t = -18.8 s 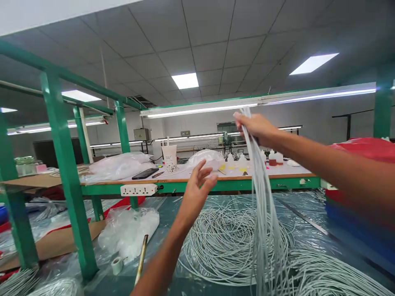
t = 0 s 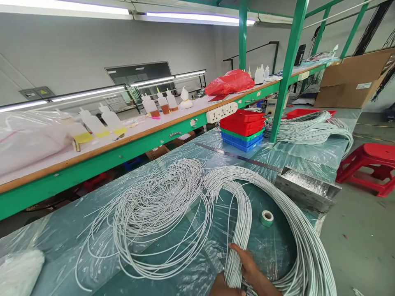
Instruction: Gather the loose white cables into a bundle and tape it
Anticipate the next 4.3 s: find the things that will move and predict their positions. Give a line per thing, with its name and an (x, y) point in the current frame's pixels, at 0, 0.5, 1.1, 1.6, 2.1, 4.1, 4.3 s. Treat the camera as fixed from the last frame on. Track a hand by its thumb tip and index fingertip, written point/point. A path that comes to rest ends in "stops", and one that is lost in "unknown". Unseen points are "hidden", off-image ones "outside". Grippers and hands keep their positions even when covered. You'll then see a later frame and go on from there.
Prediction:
bundle of white cables: (236, 251) (237, 257) (243, 257) (235, 253) (240, 259) (241, 274) (241, 274)
green tape roll: (267, 218) (267, 218) (267, 218) (267, 218) (267, 219) hidden outside
right hand: (229, 244)/(231, 246) (233, 243)/(232, 246) (246, 232)/(237, 232) (236, 224)/(232, 222) (267, 224)/(265, 218) unknown

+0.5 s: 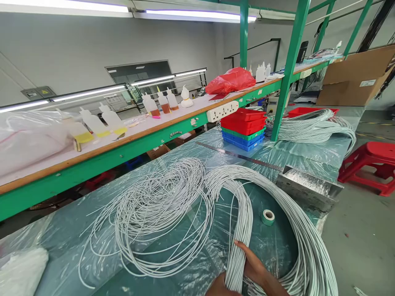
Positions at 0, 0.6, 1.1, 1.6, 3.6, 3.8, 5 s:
bundle of white cables: (238, 255) (244, 255) (236, 251) (241, 257) (242, 272) stops
green tape roll: (268, 217) (268, 217) (268, 217) (268, 217) hidden outside hidden
left hand: outside/(238, 276) (240, 286)/(237, 272) outside/(236, 277) outside/(226, 269) (224, 285)/(228, 295) (221, 288)/outside (212, 285)/(217, 277)
right hand: (234, 241)/(232, 244) (247, 230)/(237, 231) (237, 223)/(233, 220) (268, 222)/(266, 216) unknown

